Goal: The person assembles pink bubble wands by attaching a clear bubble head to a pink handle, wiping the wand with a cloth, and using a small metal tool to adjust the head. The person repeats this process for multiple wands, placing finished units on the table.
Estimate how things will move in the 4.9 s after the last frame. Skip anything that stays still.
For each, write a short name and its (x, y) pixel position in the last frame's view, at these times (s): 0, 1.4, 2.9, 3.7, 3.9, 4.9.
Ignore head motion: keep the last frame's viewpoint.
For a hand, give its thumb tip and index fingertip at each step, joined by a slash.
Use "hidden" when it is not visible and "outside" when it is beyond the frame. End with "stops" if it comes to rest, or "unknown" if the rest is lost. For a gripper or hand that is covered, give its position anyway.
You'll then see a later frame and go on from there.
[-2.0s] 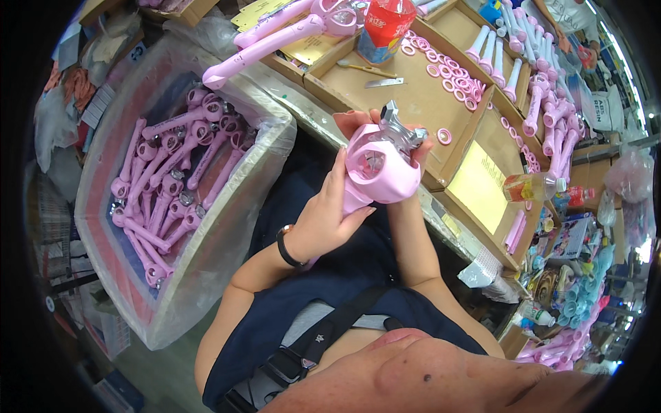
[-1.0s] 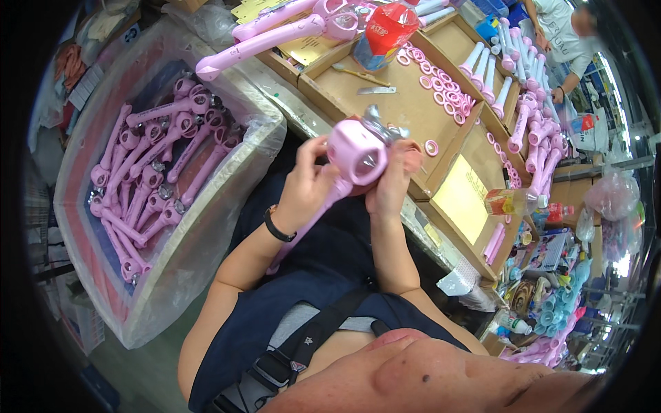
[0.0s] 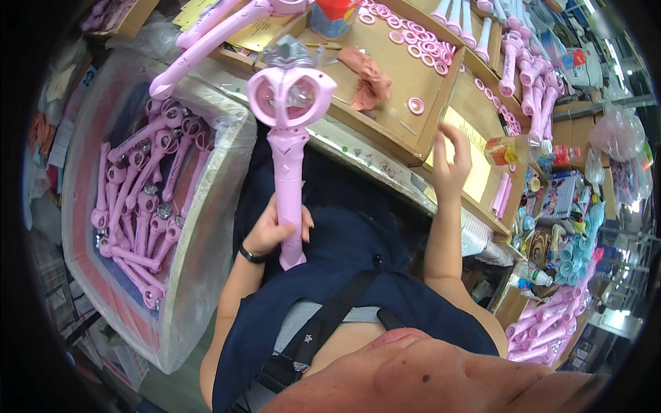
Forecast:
pink wand with silver crown: (288, 155) (361, 125) stops
small blade with yellowish handle: (431, 194) (356, 189) (365, 184) (355, 193) (358, 188) (393, 165)
left hand: (297, 228)/(303, 178) (317, 173)/(366, 180) (318, 174)/(366, 182) (319, 176)/(365, 184) stops
right hand: (434, 137)/(443, 125) (363, 195)/(369, 191) (370, 190)/(376, 187) (361, 196)/(366, 194) (362, 194)/(367, 192) (397, 174)/(402, 174)

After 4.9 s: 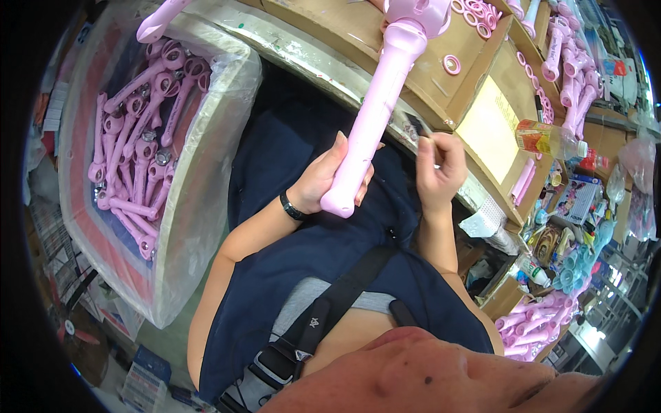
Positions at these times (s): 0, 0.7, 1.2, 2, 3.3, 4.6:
pink wand with silver crown: (388, 81) (390, 83) (390, 85) (402, 77) (334, 120) (337, 126)
small blade with yellowish handle: (419, 128) (490, 242) (433, 251) (448, 159) stops
left hand: (331, 130)/(381, 148) (375, 141)/(389, 114) (355, 182)/(372, 158) (354, 150)/(380, 142) (271, 78)/(308, 45) (300, 85)/(291, 52)
right hand: (422, 139)/(427, 140) (501, 248)/(492, 242) (437, 251)/(425, 254) (434, 171)/(443, 158) (351, 201)/(347, 185) (387, 177)/(389, 163)

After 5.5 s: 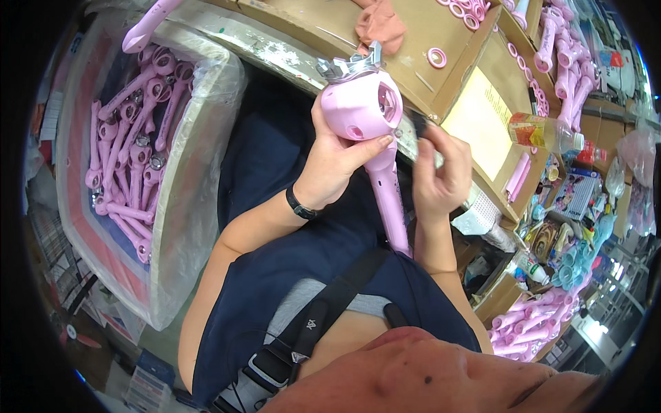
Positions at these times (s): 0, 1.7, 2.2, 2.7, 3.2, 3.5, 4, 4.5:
pink wand with silver crown: (380, 165) (318, 143) (292, 117) (227, 122) (243, 125) (245, 126) (243, 128) (249, 130)
small blade with yellowish handle: (422, 127) (424, 154) (424, 154) (424, 154) hidden hidden hidden hidden
small screwdriver: (343, 41) (343, 41) (343, 41) (377, 57) (312, 120) (296, 128) (297, 116) (322, 109)
left hand: (384, 142)/(342, 84) (244, 95)/(312, 63) (209, 134)/(272, 75) (166, 81)/(234, 57) (188, 80)/(253, 63) (192, 82)/(255, 65) (197, 85)/(247, 66) (214, 86)/(240, 59)
right hand: (422, 144)/(429, 133) (361, 208)/(358, 183) (319, 178)/(335, 143) (380, 61)/(388, 56) (361, 137)/(360, 119) (347, 139)/(339, 125) (340, 131)/(338, 111) (340, 115)/(353, 107)

